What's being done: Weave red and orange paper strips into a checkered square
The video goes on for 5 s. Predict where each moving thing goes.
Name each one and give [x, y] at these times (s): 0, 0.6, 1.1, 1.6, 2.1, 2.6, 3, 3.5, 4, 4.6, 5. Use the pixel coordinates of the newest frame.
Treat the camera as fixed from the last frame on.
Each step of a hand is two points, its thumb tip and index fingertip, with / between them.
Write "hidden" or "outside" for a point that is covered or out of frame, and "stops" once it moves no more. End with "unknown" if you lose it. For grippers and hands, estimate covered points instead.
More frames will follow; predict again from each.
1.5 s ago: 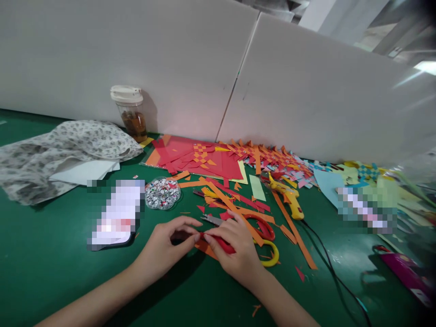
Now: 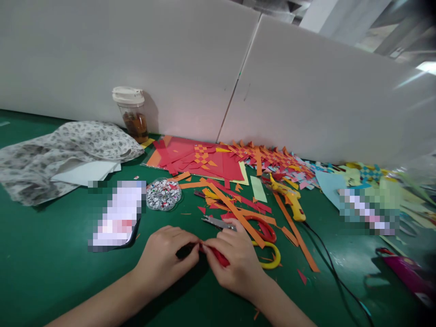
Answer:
folded red paper strip: [213, 251] [211, 245] [218, 239] [211, 236] [211, 232] [210, 233] [209, 233] [210, 233] [211, 239] [207, 217] [209, 217]
left hand: [196, 246]/[200, 246] [195, 236]/[197, 238] [189, 225]/[193, 217] [198, 239]/[204, 238] [197, 241]/[205, 236] [197, 242]/[206, 236] [198, 241]/[206, 235] [198, 240]/[205, 236] [202, 238]/[202, 244] [189, 218]/[188, 226] [189, 217]/[188, 225]
right hand: [210, 246]/[206, 251] [210, 243]/[206, 246] [211, 235]/[211, 238] [210, 236]/[209, 239] [213, 231]/[211, 234] [212, 232]/[211, 235] [212, 232]/[211, 235] [213, 232]/[211, 234] [208, 238]/[207, 242] [228, 218]/[223, 224] [231, 217]/[225, 224]

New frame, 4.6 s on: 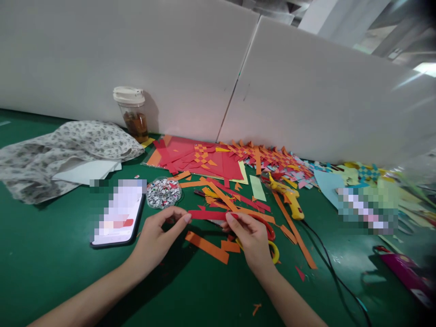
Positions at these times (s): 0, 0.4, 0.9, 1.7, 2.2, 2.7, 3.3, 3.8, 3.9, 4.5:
folded red paper strip: [207, 215] [209, 215] [208, 215] [197, 222] [197, 222] [196, 222] [198, 220] stops
left hand: [189, 216]/[189, 224] [189, 215]/[188, 223] [188, 213]/[189, 218] [196, 219]/[196, 222] [190, 214]/[190, 216] [188, 211]/[188, 215] [184, 206]/[186, 213] stops
right hand: [228, 216]/[223, 222] [230, 215]/[225, 222] [237, 216]/[227, 218] [213, 230]/[212, 228] [210, 231]/[209, 228] [210, 231]/[210, 227] [212, 228]/[212, 225] [213, 227]/[215, 222] [213, 228]/[215, 222] [218, 227]/[220, 219]

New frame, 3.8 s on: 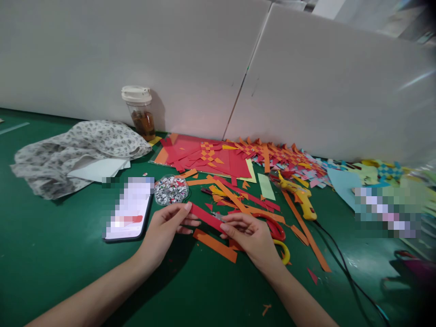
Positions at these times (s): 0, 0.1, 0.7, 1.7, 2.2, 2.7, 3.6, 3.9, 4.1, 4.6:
folded red paper strip: [206, 218] [207, 218] [209, 216] [209, 216] [209, 216] [203, 216] [219, 240] [216, 232] stops
left hand: [192, 205]/[194, 212] [192, 206]/[194, 212] [191, 204]/[193, 210] [191, 204]/[192, 210] [191, 204]/[193, 210] [209, 224]/[210, 226] [216, 243]/[218, 248] [213, 238]/[215, 243] [212, 236]/[215, 242] [212, 236]/[212, 241]
right hand: [221, 226]/[223, 221] [221, 226]/[223, 221] [226, 226]/[228, 217] [226, 225]/[230, 219] [227, 225]/[230, 220] [225, 228]/[228, 224] [218, 233]/[223, 223] stops

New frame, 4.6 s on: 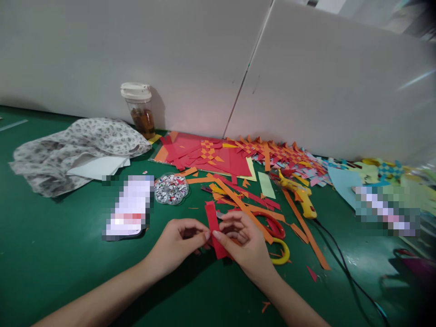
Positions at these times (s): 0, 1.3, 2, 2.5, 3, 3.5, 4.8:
folded red paper strip: [215, 230] [216, 228] [205, 226] [215, 241] stops
long orange paper strip: [243, 207] [243, 207] [243, 207] [243, 207] [248, 207] [205, 244] [208, 239]
left hand: [212, 234]/[213, 239] [213, 232]/[212, 238] [205, 220]/[200, 226] [194, 210]/[192, 214] [206, 225]/[206, 227] [208, 218]/[207, 227] [210, 220]/[207, 230]
right hand: [216, 233]/[223, 221] [217, 230]/[225, 221] [213, 238]/[218, 221] [236, 224]/[235, 222] [245, 209]/[248, 203] [215, 249]/[204, 242] [211, 259]/[203, 262]

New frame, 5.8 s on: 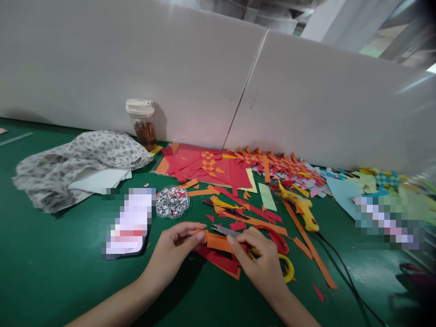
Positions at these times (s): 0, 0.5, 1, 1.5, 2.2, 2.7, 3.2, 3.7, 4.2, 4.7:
long orange paper strip: [217, 243] [217, 252] [217, 260] [221, 254] [229, 237] [227, 244] [214, 242] [218, 244] stops
left hand: [206, 235]/[205, 229] [214, 250]/[211, 252] [207, 251]/[213, 256] [211, 248]/[204, 249] [191, 219]/[193, 216] [195, 225]/[199, 221] [202, 231]/[206, 240] [207, 241]/[201, 232] [210, 247]/[205, 239] [208, 242]/[206, 239]
right hand: [231, 239]/[237, 253] [219, 253]/[216, 253] [221, 258]/[220, 263] [222, 254]/[222, 259] [262, 237]/[242, 245] [239, 249]/[235, 259] [220, 246]/[229, 261] [224, 245]/[229, 235] stops

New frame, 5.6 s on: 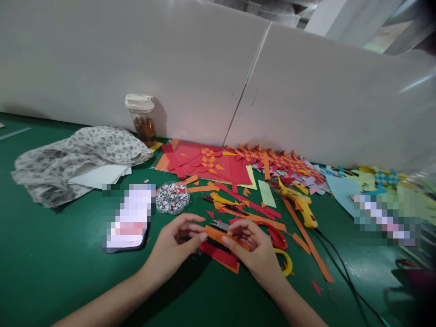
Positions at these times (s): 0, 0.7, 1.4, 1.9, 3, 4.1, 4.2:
long orange paper strip: [219, 236] [218, 237] [218, 237] [220, 229] [220, 225] [219, 238] [218, 238]
left hand: [207, 234]/[203, 223] [206, 237]/[199, 225] [205, 233]/[200, 226] [198, 222]/[196, 222] [199, 224]/[197, 226] [205, 233]/[201, 224] [205, 233]/[202, 224]
right hand: [225, 238]/[230, 231] [225, 239]/[230, 232] [225, 239]/[230, 232] [235, 234]/[242, 220] [242, 225]/[250, 217] [264, 210]/[264, 208] [261, 212]/[260, 208]

